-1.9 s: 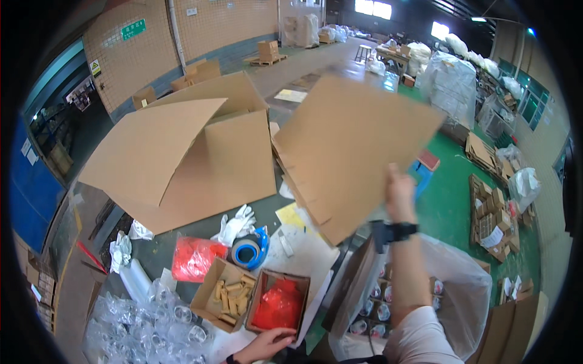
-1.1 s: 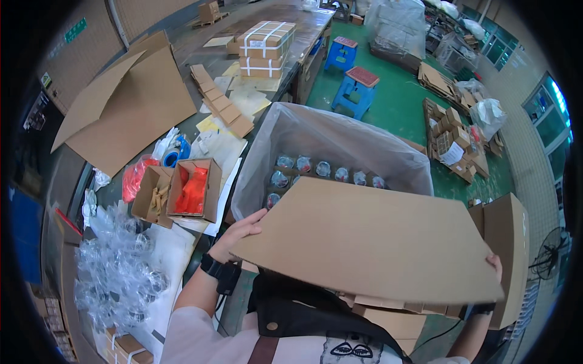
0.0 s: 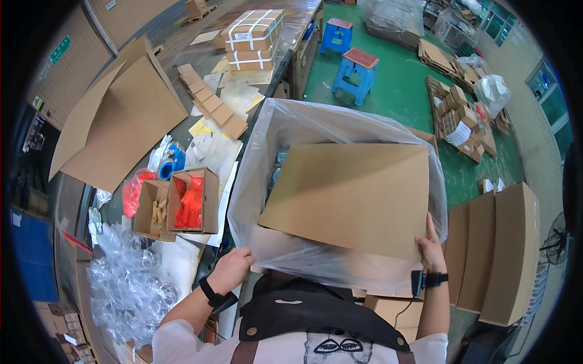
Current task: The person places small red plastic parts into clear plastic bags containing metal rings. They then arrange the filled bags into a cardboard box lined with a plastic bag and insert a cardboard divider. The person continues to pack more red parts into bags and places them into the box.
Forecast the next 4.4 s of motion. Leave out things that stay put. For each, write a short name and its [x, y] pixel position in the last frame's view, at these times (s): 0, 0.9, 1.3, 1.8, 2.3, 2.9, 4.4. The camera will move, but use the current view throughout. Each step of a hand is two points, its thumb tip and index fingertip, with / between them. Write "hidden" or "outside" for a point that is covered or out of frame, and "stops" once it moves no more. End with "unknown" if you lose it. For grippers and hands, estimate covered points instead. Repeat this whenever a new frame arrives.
flat cardboard sheet: [351, 196] [347, 189] [350, 186] [347, 188] [327, 196] [327, 191] [327, 191]
cardboard grid divider: [211, 102] [211, 102] [211, 102] [211, 102] [211, 102] [211, 102] [197, 25]
large plastic box liner: [337, 187] [349, 195] [352, 180] stops
left hand: [246, 266]/[253, 263] [294, 264]/[292, 243] [378, 226]/[378, 199] [381, 224]/[378, 201] [361, 223]/[364, 203] [267, 203]/[277, 189] [182, 132]/[198, 93]
right hand: [417, 240]/[427, 214] [398, 231]/[400, 214] [425, 174]/[436, 162] [448, 145]/[451, 147] [451, 162]/[460, 154] [236, 100]/[231, 101] [219, 100]/[238, 61]

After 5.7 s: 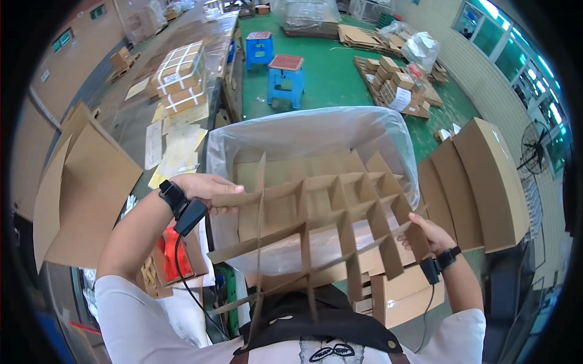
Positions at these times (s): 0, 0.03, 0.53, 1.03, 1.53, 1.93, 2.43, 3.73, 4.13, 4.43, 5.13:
cardboard grid divider: [314, 227] [315, 225] [307, 196] [310, 193] [302, 197] [301, 192] [289, 192] [212, 254] stops
large plastic box liner: [312, 182] [312, 182] [312, 182] [312, 182] [312, 182] [312, 182] [292, 190] [217, 221] stops
metal ring in clear bag: hidden hidden hidden hidden hidden hidden hidden [188, 345] [182, 351] [184, 330] [184, 330]
left hand: [239, 190]/[240, 203] [245, 190]/[244, 201] [230, 168]/[224, 166] [248, 180]/[245, 168] [253, 211]/[252, 199] [302, 267]/[296, 247] [280, 285]/[280, 284] [208, 361]/[204, 360] outside [175, 348]/[174, 346] outside
right hand: [411, 213]/[405, 228] [409, 211]/[403, 226] [384, 198]/[374, 211] [367, 199]/[371, 202] [348, 190]/[345, 178] [346, 233]/[338, 220] [287, 221]/[274, 204] [191, 348]/[183, 340] [167, 334]/[166, 326] [163, 311]/[161, 309] [164, 337]/[164, 338]

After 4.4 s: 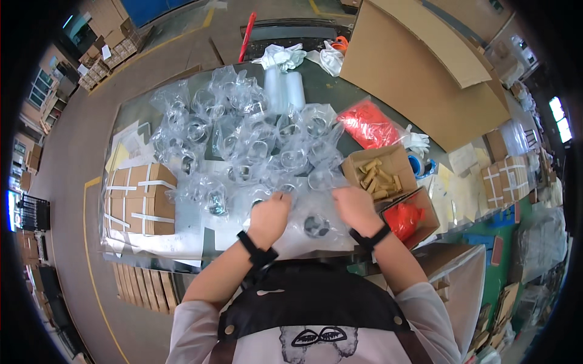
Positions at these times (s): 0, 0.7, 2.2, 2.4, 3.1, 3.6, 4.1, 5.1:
metal ring in clear bag: [290, 191] [291, 212] hidden hidden [293, 210] stops
metal ring in clear bag: [192, 189] [192, 189] [192, 189] [198, 189] [213, 203] stops
bunch of small red packets: hidden hidden hidden hidden hidden [399, 221] [423, 209] [311, 242]
left hand: [283, 207]/[284, 204] [274, 250]/[270, 245] [179, 201]/[175, 203] [190, 199]/[187, 199] [177, 178]/[178, 174] [289, 270]/[296, 263] [384, 224]/[387, 218] [321, 238]/[328, 238]
right hand: [338, 199]/[340, 197] [321, 215]/[317, 213] [207, 214]/[214, 206] [219, 198]/[221, 198] [291, 185]/[284, 170] [393, 228]/[396, 208] [416, 216]/[415, 209] [391, 212]/[383, 206]

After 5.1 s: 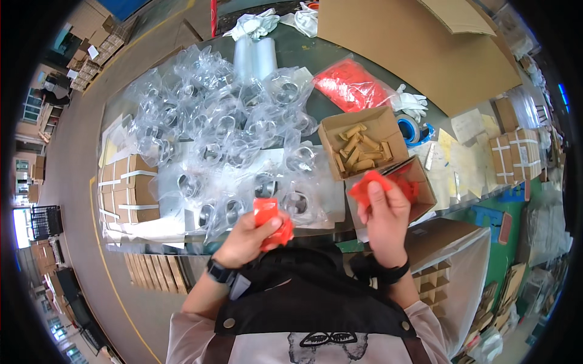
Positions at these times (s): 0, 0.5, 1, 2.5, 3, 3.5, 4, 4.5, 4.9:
bunch of small red packets: [272, 224] [291, 235] [250, 239] [224, 254] [216, 257] [200, 260] [186, 252] [174, 242] [230, 223]
small red packet: [369, 187] [300, 208] [296, 204] stops
left hand: [283, 219]/[293, 219] [275, 239]/[276, 236] [255, 240]/[265, 239] [228, 253]/[230, 252] [211, 257]/[223, 252] [196, 254]/[201, 255] [185, 252]/[192, 254] [171, 243]/[176, 233] [221, 207]/[236, 187]
right hand: [364, 190]/[354, 182] [308, 213]/[309, 214] [303, 207]/[303, 207] [235, 223]/[234, 220] [244, 207]/[246, 206] [191, 238]/[193, 232] [177, 257]/[180, 246] [174, 191]/[176, 176] [214, 233]/[213, 204]

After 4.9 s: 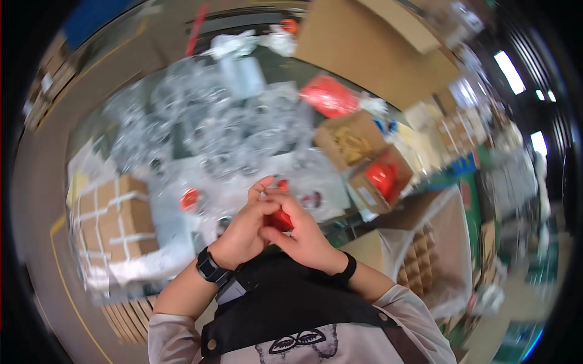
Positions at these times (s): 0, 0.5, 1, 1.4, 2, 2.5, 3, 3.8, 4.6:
metal ring in clear bag: [311, 199] [311, 199] [312, 208] [304, 203] [331, 186] stops
metal ring in clear bag: [279, 185] [279, 185] [279, 185] [279, 185] [279, 185] [287, 198] [284, 189] [301, 185] [301, 185]
metal ring in clear bag: [257, 219] [257, 219] [257, 219] [257, 219] [257, 219] [257, 219] [257, 219] [258, 216] [268, 215]
bunch of small red packets: [280, 218] [385, 178] stops
small red packet: [311, 199] [311, 199] [306, 209] [313, 204] [323, 198] [331, 192] stops
small red packet: [281, 184] [281, 184] [281, 184] [281, 184] [281, 184] [290, 199] [295, 196] [303, 191] [303, 191]
left hand: [272, 203]/[275, 184] [324, 251]/[321, 241] [306, 218]/[305, 209] [305, 221]/[298, 215] [290, 225]/[274, 214] [287, 229]/[281, 201] [286, 244]/[281, 236] [258, 225]/[250, 210] [263, 234]/[254, 217]
right hand: [267, 231]/[267, 199] [389, 178]/[397, 167] [316, 211]/[316, 202] [322, 214]/[311, 197] [323, 202]/[322, 190] [292, 204]/[293, 191] [290, 195]/[290, 194] [270, 216]/[272, 215] [272, 211]/[275, 212]

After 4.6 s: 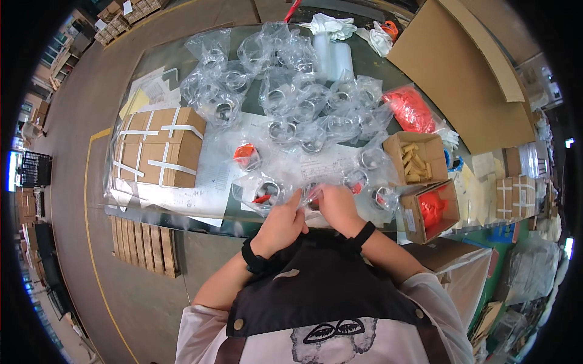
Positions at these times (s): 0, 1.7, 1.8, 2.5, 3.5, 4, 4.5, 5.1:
metal ring in clear bag: [314, 196] [325, 182] [323, 182] [320, 174] stops
metal ring in clear bag: [247, 157] [247, 157] [247, 157] [247, 157] [242, 158] [235, 184] [251, 182] [245, 177]
small red packet: [312, 194] [324, 187] [322, 187] [319, 181] stops
small red packet: [243, 152] [243, 152] [243, 152] [243, 152] hidden hidden [245, 180] [238, 180]
left hand: [302, 212]/[300, 192] [313, 218]/[317, 203] [313, 224]/[316, 209] [267, 218]/[272, 199] [237, 150]/[236, 146] [228, 180]/[232, 182] [238, 208]/[228, 176] [247, 188]/[247, 174]
right hand: [319, 193]/[321, 196] [334, 192]/[331, 188] [334, 192]/[333, 188] [275, 198]/[279, 191] [247, 161]/[247, 160] [243, 181]/[247, 181] [256, 179]/[258, 181] [287, 167]/[285, 158]

